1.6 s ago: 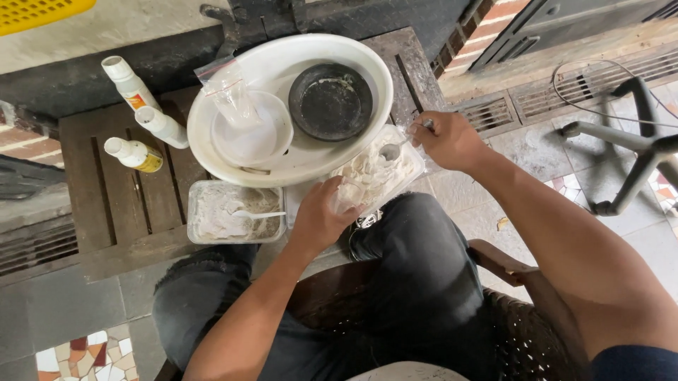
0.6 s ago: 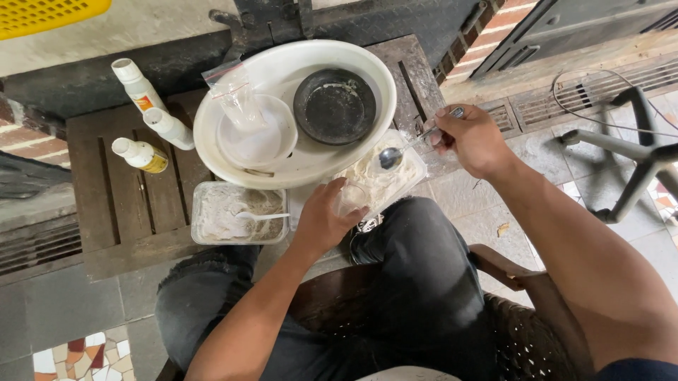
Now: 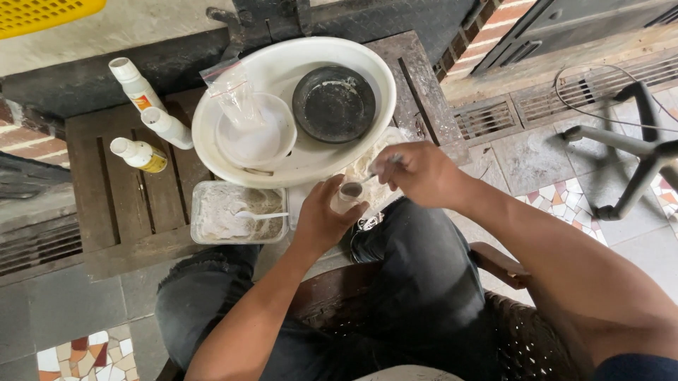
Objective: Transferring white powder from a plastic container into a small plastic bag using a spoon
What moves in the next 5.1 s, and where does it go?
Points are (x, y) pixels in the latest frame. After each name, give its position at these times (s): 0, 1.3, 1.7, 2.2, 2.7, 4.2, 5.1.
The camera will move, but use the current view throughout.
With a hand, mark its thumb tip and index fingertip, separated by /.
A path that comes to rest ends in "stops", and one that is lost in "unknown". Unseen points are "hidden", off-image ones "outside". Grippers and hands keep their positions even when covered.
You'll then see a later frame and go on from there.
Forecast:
metal spoon: (372, 176) (407, 142) (413, 139) (408, 145) (425, 135) (398, 155) (410, 145)
right hand: (383, 168)/(376, 174) (417, 134)/(414, 143) (424, 131)/(423, 138) (417, 133)/(415, 148) (442, 113)/(436, 133) (409, 145)/(407, 158) (418, 138)/(417, 142)

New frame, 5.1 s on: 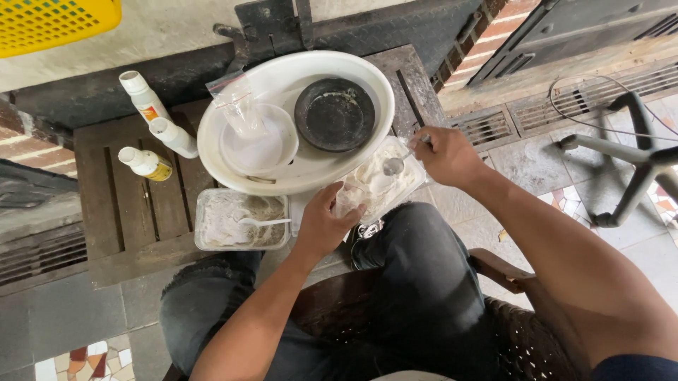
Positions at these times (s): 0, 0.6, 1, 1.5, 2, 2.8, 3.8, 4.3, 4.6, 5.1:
metal spoon: (409, 153) (406, 156) (411, 153) (401, 154) (378, 176) (402, 159) (408, 154) (406, 157) (406, 156) (415, 149)
right hand: (416, 147)/(416, 150) (414, 148)/(410, 155) (423, 136)/(420, 151) (417, 132)/(414, 142) (393, 168)/(383, 173) (405, 157)/(403, 159) (414, 149)/(412, 147) (412, 151)/(409, 152) (412, 148)/(410, 152) (425, 134)/(421, 150)

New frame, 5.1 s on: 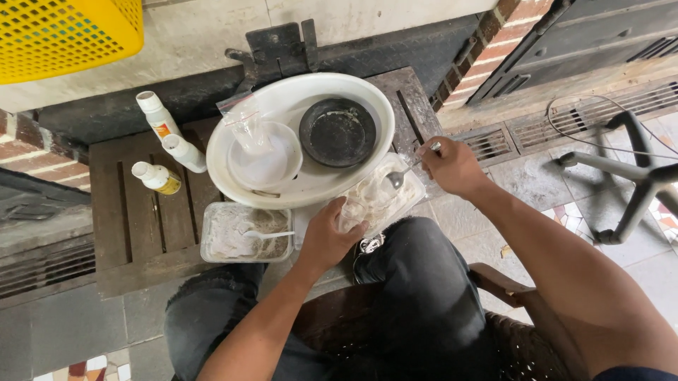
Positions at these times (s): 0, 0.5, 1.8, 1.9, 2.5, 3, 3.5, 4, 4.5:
metal spoon: (414, 165) (423, 158) (399, 182) (402, 177) (409, 170) (408, 172) (420, 160) (379, 191) (396, 173)
right hand: (424, 150)/(420, 166) (437, 138)/(432, 157) (406, 174)/(405, 181) (409, 171)/(408, 175) (415, 163)/(414, 167) (414, 163)/(412, 167) (434, 142)/(430, 159) (392, 183)/(382, 189) (409, 168)/(406, 172)

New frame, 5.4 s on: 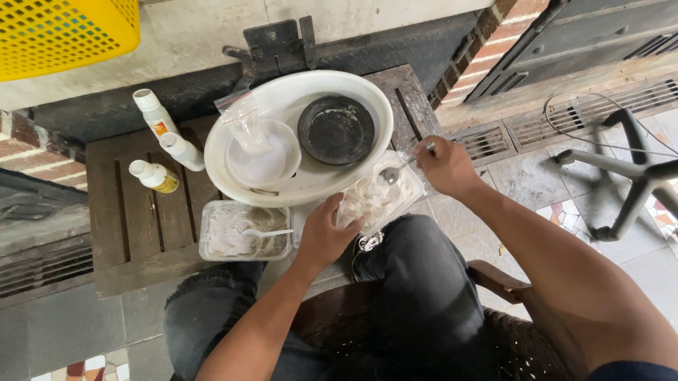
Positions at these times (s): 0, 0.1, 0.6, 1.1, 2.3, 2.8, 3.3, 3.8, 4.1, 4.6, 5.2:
metal spoon: (409, 162) (414, 156) (397, 168) (394, 168) (401, 172) (408, 166) (410, 164) (420, 155) (417, 156) (381, 184) (402, 170)
right hand: (418, 150)/(415, 159) (425, 142)/(422, 156) (413, 148)/(406, 166) (403, 157)/(404, 162) (405, 170)/(412, 177) (415, 162)/(413, 159) (417, 160)/(416, 162) (433, 139)/(430, 153) (438, 134)/(431, 148) (394, 173)/(386, 184) (408, 172)/(404, 173)

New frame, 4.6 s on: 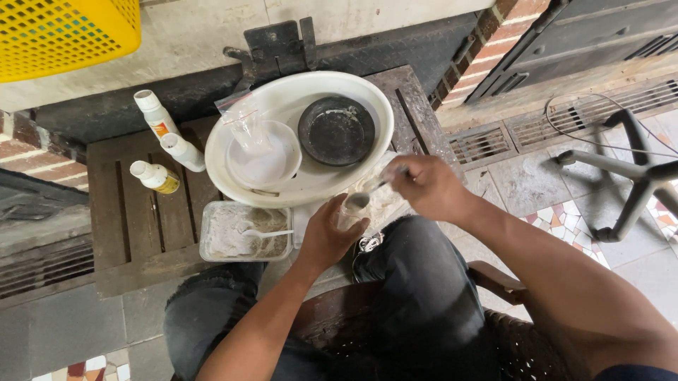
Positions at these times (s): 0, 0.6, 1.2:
metal spoon: (380, 185) (401, 171) (410, 174)
right hand: (393, 174)/(386, 185) (408, 174)/(404, 174) (414, 181)/(415, 173)

